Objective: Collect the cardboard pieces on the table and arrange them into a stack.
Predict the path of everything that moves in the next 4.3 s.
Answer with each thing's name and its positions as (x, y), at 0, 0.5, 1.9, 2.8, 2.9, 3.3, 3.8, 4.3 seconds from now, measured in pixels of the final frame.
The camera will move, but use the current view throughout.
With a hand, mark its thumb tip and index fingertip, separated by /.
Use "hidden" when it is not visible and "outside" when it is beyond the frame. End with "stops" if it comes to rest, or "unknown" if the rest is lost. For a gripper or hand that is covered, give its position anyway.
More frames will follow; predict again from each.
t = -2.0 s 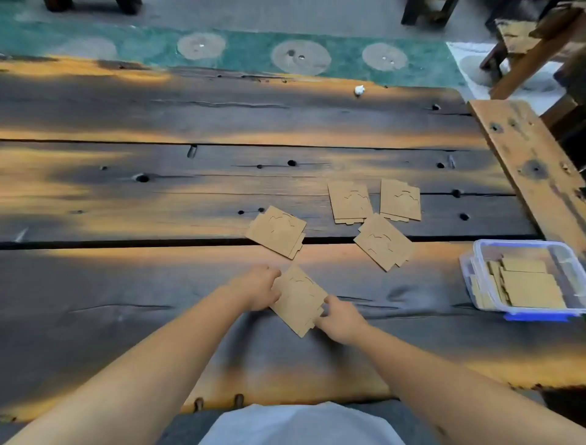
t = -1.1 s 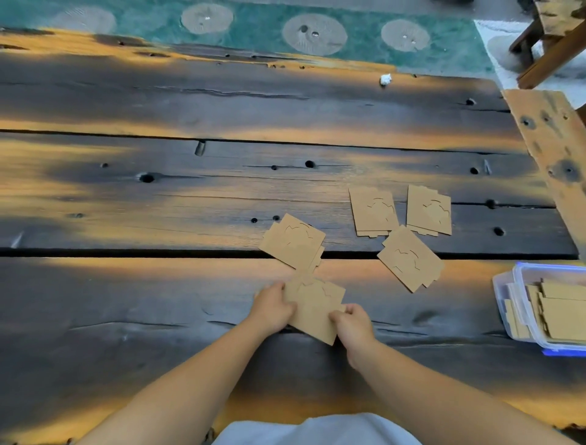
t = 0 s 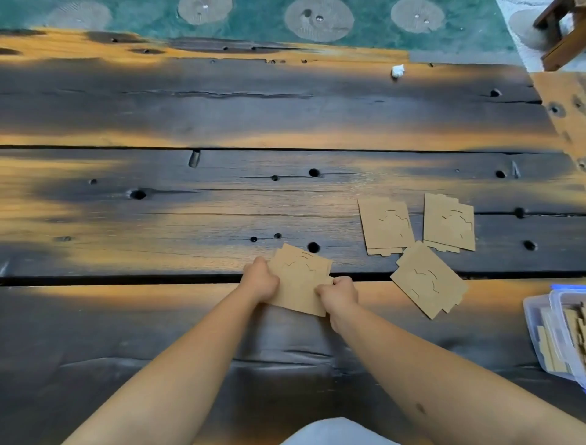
brown cardboard piece: (299, 283) (349, 307) (408, 272) (389, 241) (394, 246) (444, 236) (448, 229) (421, 263)
left hand: (272, 276)/(266, 268) (328, 301)/(318, 294) (392, 258)/(381, 251) (380, 230)/(372, 216) (387, 233)/(379, 218) (434, 223)/(418, 216) (441, 218)/(422, 204) (408, 261)/(398, 239)
right hand: (318, 287)/(328, 283) (371, 306)/(384, 297) (424, 269)/(428, 260) (402, 238)/(405, 223) (409, 244)/(412, 229) (455, 238)/(462, 227) (459, 230)/(473, 215) (435, 268)/(443, 249)

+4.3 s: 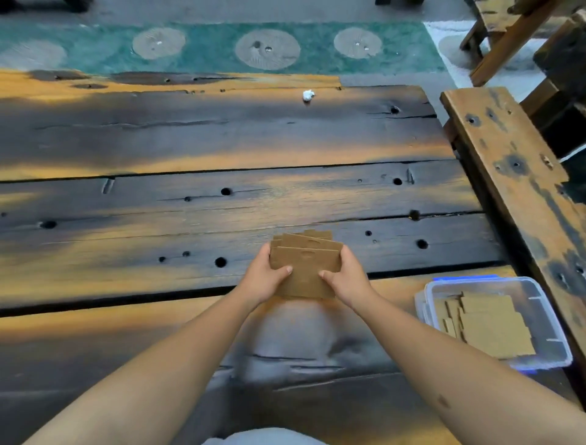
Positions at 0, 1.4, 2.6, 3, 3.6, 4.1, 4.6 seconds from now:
brown cardboard piece: (305, 270) (269, 345) (280, 349) (271, 346) (282, 343) (284, 344) (275, 352)
left hand: (290, 268)/(284, 248) (261, 340)/(263, 327) (264, 339)/(272, 332) (265, 335)/(273, 333) (257, 328)/(269, 330) (272, 355)/(275, 337) (273, 355)/(274, 338)
right hand: (319, 273)/(325, 254) (294, 332)/(295, 326) (351, 312)/(348, 307) (319, 330)/(308, 320) (337, 345)/(333, 348) (317, 354)/(319, 348) (284, 332)/(277, 330)

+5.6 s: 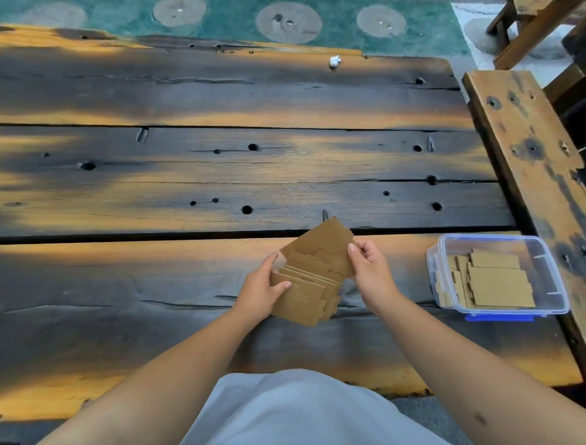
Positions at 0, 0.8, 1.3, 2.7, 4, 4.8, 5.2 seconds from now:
brown cardboard piece: (303, 295) (307, 282) (296, 286) (305, 284) (298, 287) stops
left hand: (288, 280)/(281, 250) (284, 283)/(285, 272) (282, 280)/(281, 264) (282, 282)/(280, 266) (275, 294)/(272, 278) (283, 292)/(276, 273) (277, 286)/(270, 280)
right hand: (350, 246)/(343, 249) (307, 236)/(296, 233) (276, 271)/(277, 263) (303, 254)/(298, 257) (320, 296)/(322, 278) (321, 295)/(323, 277) (320, 286)/(330, 286)

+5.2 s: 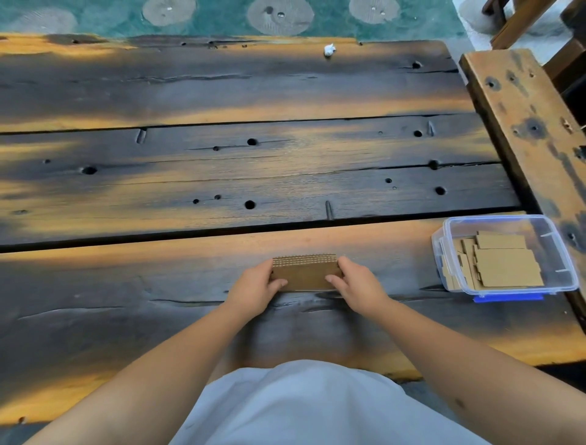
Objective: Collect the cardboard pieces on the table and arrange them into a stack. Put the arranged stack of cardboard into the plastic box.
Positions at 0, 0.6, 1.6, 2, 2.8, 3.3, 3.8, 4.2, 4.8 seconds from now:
brown cardboard piece: (306, 273) (311, 279) (462, 270) (518, 259) (499, 264) (491, 263) (492, 264) (500, 261) (504, 265)
left hand: (285, 278)/(277, 272) (287, 281)/(281, 274) (439, 269)/(426, 266) (498, 261)/(486, 258) (490, 254)/(464, 252) (494, 251)/(471, 248) (499, 254)/(471, 251) (502, 253)/(472, 231) (533, 284)/(520, 252)
right hand: (327, 276)/(337, 275) (334, 278)/(336, 273) (483, 272)/(485, 265) (542, 260)/(542, 249) (522, 263)/(519, 256) (503, 260)/(518, 246) (501, 263)/(506, 247) (516, 266)/(523, 243) (559, 305)/outside

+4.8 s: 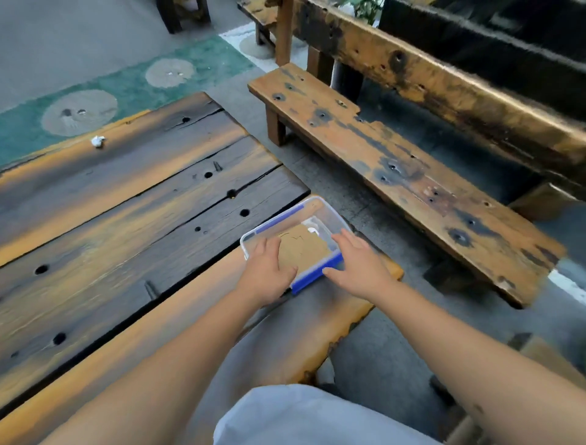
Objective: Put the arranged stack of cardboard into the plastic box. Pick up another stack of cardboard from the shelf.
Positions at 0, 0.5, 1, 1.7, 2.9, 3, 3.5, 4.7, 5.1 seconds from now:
left hand: (294, 266)/(282, 244) (402, 357)/(403, 295) outside outside unknown
right hand: (322, 268)/(333, 233) (419, 370)/(459, 330) outside outside unknown

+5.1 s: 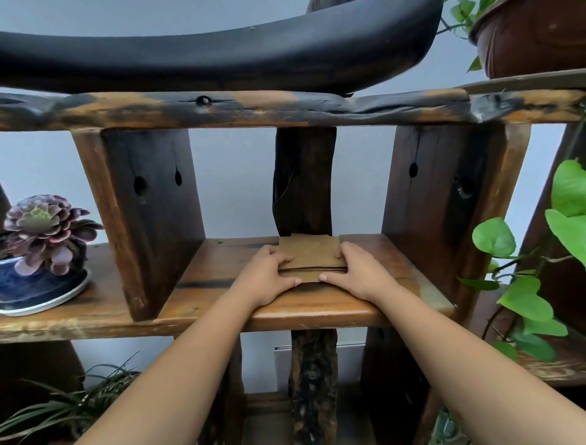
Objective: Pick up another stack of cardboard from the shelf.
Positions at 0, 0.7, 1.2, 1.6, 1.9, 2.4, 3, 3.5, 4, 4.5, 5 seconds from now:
stack of brown cardboard: (310, 257) (310, 251) (306, 246) (308, 239) (313, 234) (311, 231) (311, 245) (313, 244) (313, 244) (313, 248) (298, 297)
left hand: (301, 279)/(293, 253) (297, 256)/(271, 237) (292, 255)/(272, 229) (292, 254)/(273, 223) (294, 253)/(284, 221) (292, 251)/(275, 218) (300, 238)/(285, 220) (295, 241)/(282, 220) (299, 251)/(283, 233) (296, 255)/(281, 241) (275, 305)/(257, 285)
right hand: (320, 276)/(333, 259) (330, 266)/(337, 253) (327, 269)/(338, 246) (327, 270)/(342, 224) (332, 261)/(342, 224) (323, 245)/(343, 212) (319, 243)/(344, 212) (320, 252)/(338, 225) (321, 253)/(342, 229) (320, 258)/(339, 243) (317, 309)/(330, 281)

